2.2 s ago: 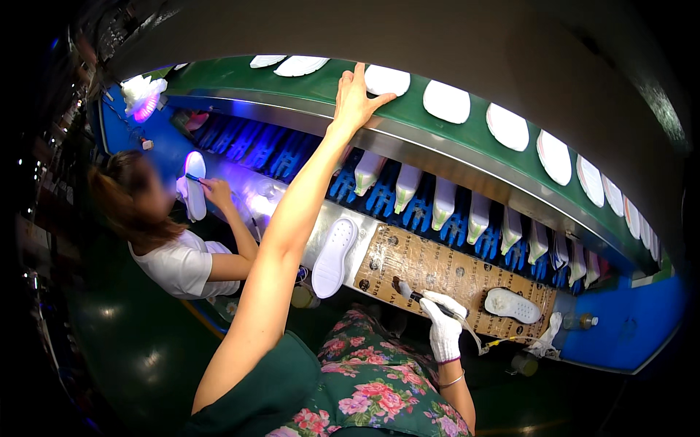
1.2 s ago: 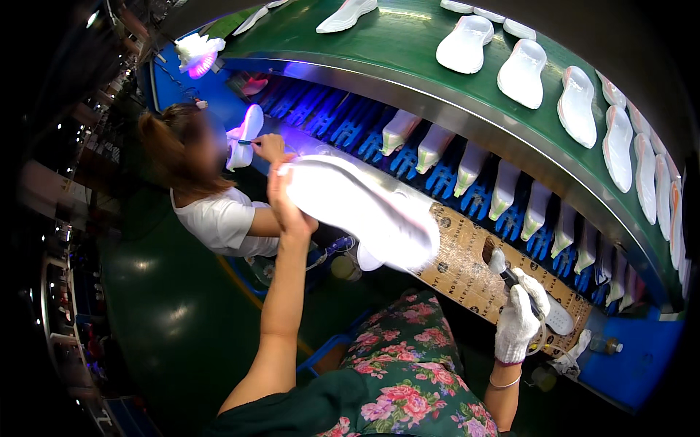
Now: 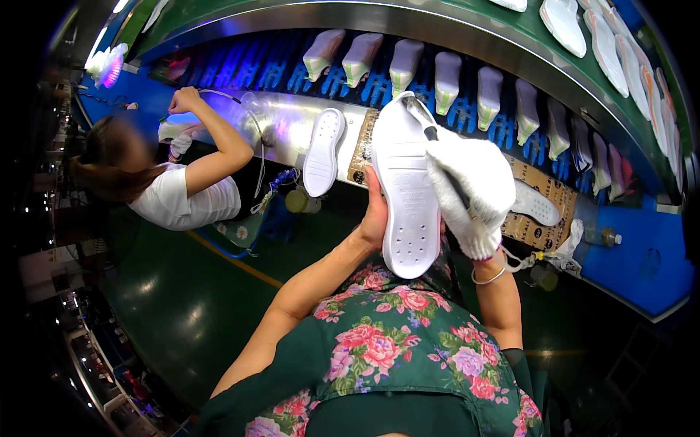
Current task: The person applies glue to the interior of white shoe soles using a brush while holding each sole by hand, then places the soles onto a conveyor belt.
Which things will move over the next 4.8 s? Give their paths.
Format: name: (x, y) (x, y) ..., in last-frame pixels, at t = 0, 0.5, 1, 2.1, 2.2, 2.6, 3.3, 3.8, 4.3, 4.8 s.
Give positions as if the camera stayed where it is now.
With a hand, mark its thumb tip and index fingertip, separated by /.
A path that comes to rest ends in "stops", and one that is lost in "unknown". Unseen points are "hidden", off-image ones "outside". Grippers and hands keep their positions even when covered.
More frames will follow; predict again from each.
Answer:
white shoe sole: (408, 188) (393, 177) (381, 157) (344, 124) (348, 121) (378, 119) (413, 152) (408, 151) (395, 164) (410, 154)
glue brush with feed tube: (431, 133) (400, 151) (367, 177) (358, 210) (362, 209) (355, 216) (386, 199) (432, 162) (414, 175) (429, 166)
left hand: (358, 164)/(433, 169) (347, 156)/(412, 148) (326, 142)/(393, 132) (300, 111)/(375, 112) (303, 106)/(381, 110) (328, 89)/(405, 110) (415, 112)/(431, 135) (401, 147)/(421, 149) (350, 142)/(396, 135) (377, 153)/(418, 142)
right hand: (435, 165)/(434, 150) (411, 184)/(404, 168) (386, 201)/(375, 189) (371, 232)/(360, 220) (377, 227)/(366, 216) (374, 238)/(364, 226) (391, 218)/(385, 206) (444, 173)/(445, 161) (425, 186)/(426, 178) (438, 177)/(440, 168)

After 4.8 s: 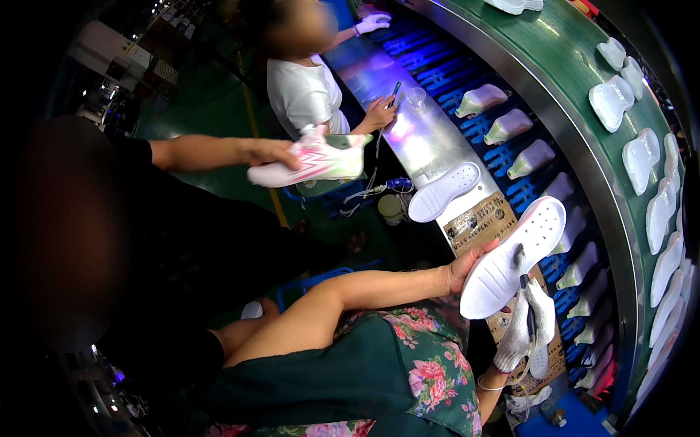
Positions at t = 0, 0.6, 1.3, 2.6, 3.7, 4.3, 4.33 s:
white shoe sole: (512, 258) (513, 264) (506, 272) (491, 269) (478, 261) (495, 268) (495, 269)
glue brush with feed tube: (525, 283) (524, 286) (515, 289) (501, 283) (491, 272) (505, 278) (506, 279)
left hand: (495, 239)/(523, 255) (493, 241)/(522, 258) (491, 250)/(516, 267) (477, 250)/(501, 266) (462, 244)/(487, 257) (482, 246)/(505, 266) (483, 246)/(505, 266)
right hand: (523, 295)/(530, 291) (520, 298)/(528, 291) (510, 299)/(517, 295) (496, 292)/(505, 288) (488, 275)/(494, 275) (498, 290)/(508, 285) (498, 290)/(508, 284)

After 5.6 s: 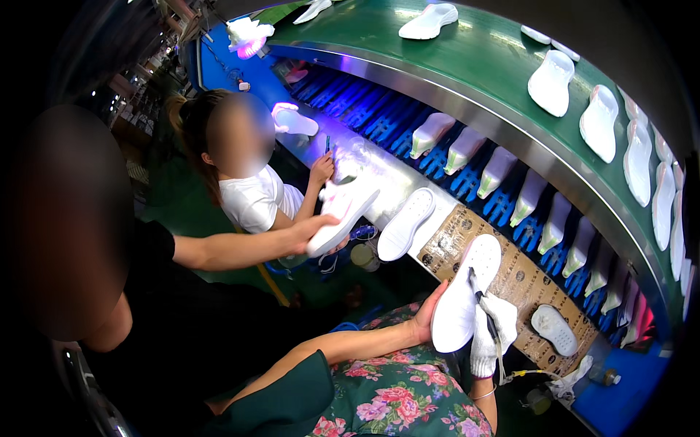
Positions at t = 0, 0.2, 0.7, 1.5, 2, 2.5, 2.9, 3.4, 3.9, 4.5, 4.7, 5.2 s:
white shoe sole: (466, 293) (460, 294) (462, 286) (468, 269) (454, 260) (470, 281) (469, 272) (469, 252) (483, 239) (478, 231) (480, 229) (486, 223)
glue brush with feed tube: (480, 297) (474, 296) (477, 288) (484, 274) (470, 264) (486, 265) (472, 262) (482, 260) (493, 253) (486, 282) (462, 293) (481, 286)
left hand: (447, 280)/(475, 286) (439, 281)/(466, 288) (438, 273)/(468, 281) (438, 262)/(476, 269) (417, 254)/(460, 250) (439, 276)/(475, 280) (442, 265)/(481, 269) (437, 251)/(479, 252) (447, 238)/(489, 239) (437, 227)/(500, 227) (441, 227)/(510, 241) (435, 214)/(500, 222)
right hand: (481, 309)/(486, 303) (474, 309)/(479, 304) (477, 302)/(482, 295) (486, 288)/(493, 278) (474, 279)/(478, 267) (478, 291)/(484, 272) (470, 289)/(472, 280) (489, 270)/(490, 258) (494, 269)/(495, 258) (483, 306)/(491, 295) (462, 317)/(461, 305) (475, 312)/(483, 297)

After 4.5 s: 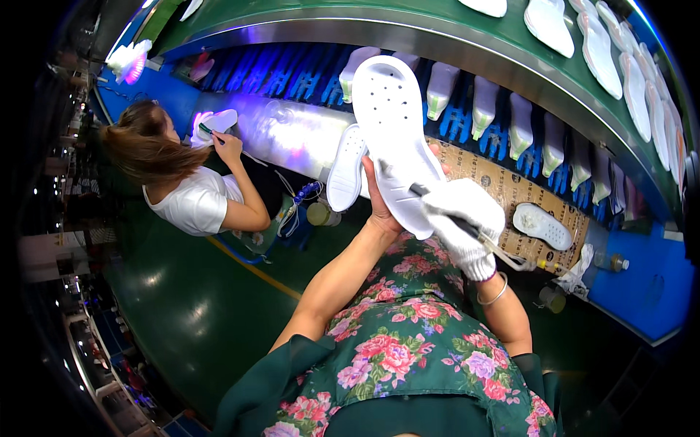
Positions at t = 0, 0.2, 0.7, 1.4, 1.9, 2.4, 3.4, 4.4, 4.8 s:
white shoe sole: (398, 145) (396, 142) (402, 135) (433, 129) (456, 149) (445, 135) (382, 135) hidden hidden
white shoe sole: (483, 5) (483, 5) (483, 5) (483, 5) (483, 5) (483, 5) (483, 5) (483, 5) outside
glue brush with feed tube: (420, 191) (399, 211) (419, 198) (417, 202) (418, 210) (401, 229) (503, 212) (474, 210) (473, 203)
left hand: (354, 157)/(421, 134) (356, 155)/(433, 144) (345, 146)/(419, 129) (365, 118)/(442, 128) (401, 113)/(458, 138) (387, 117)/(443, 122) (315, 173)/(411, 138) outside (313, 11)/(305, 5)
right hand: (427, 216)/(429, 203) (410, 235)/(401, 223) (425, 225)/(424, 207) (426, 225)/(423, 211) (429, 236)/(423, 224) (416, 241)/(415, 231) (506, 224)/(512, 213) (480, 217)/(485, 208) (480, 209)/(484, 201)

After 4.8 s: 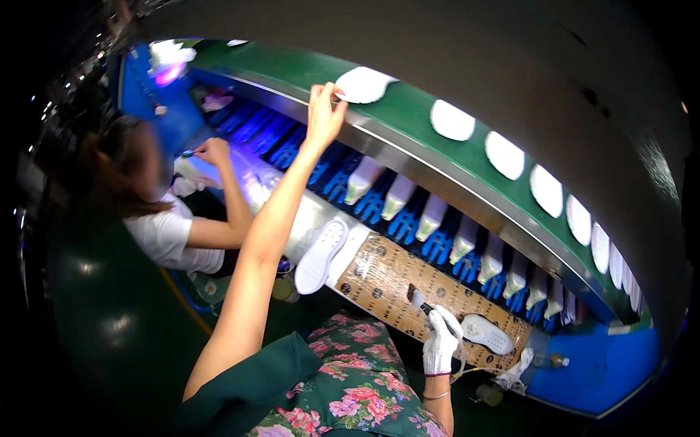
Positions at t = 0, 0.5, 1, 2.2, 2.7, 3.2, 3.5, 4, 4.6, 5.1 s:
white shoe sole: (364, 84) (297, 280) (376, 323) (386, 306) (380, 286) (377, 272) (370, 264) (376, 250) (388, 246) (381, 238)
glue brush with feed tube: (428, 309) (445, 294) (408, 298) (391, 297) (383, 309) (400, 292) (389, 303) (373, 312) (393, 302) (377, 308)
left hand: (341, 101)/(338, 93) (266, 215)/(270, 200) (357, 293)/(400, 316) (359, 283)/(399, 283) (347, 262)/(391, 261) (338, 248)/(388, 249) (328, 243)/(395, 254) (332, 228)/(397, 262) (358, 221)/(413, 236) (342, 213)/(409, 232)
right hand: (433, 316)/(438, 309) (455, 301)/(458, 287) (414, 310)/(418, 300) (393, 321)/(391, 313) (389, 328)/(390, 317) (401, 310)/(403, 304) (390, 320)/(391, 314) (371, 335)/(370, 325) (394, 318)/(397, 312) (382, 326)/(384, 317)

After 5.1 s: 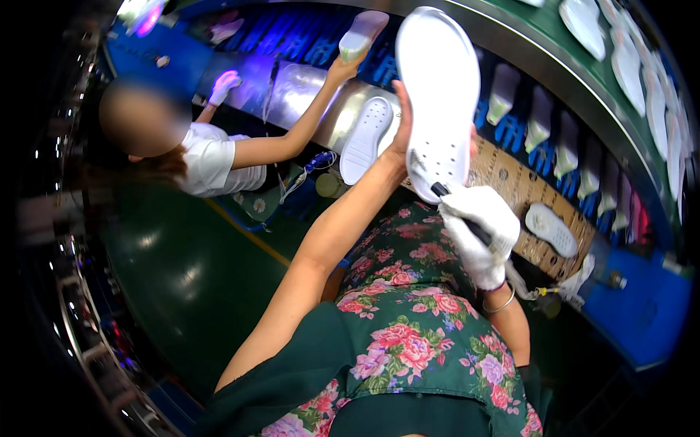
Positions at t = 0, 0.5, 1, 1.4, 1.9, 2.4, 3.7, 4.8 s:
white shoe sole: (437, 104) (456, 109) (475, 143) (467, 138) (477, 166) (469, 166) (477, 158) (473, 121)
glue brush with feed tube: (441, 191) (452, 194) (432, 206) (488, 192) (495, 186) (486, 184) (494, 158) (470, 194)
left hand: (385, 82)/(470, 98) (405, 68)/(489, 104) (478, 103)/(488, 131) (452, 94)/(488, 112) (470, 171)/(484, 177) (432, 160)/(470, 165) (451, 153)/(488, 163) (427, 114)/(505, 131)
right hand: (449, 215)/(451, 203) (454, 219)/(459, 206) (443, 233)/(438, 220) (494, 207)/(497, 196) (503, 198)/(506, 191) (489, 203)/(493, 198) (493, 194)/(501, 180) (476, 215)/(481, 204)

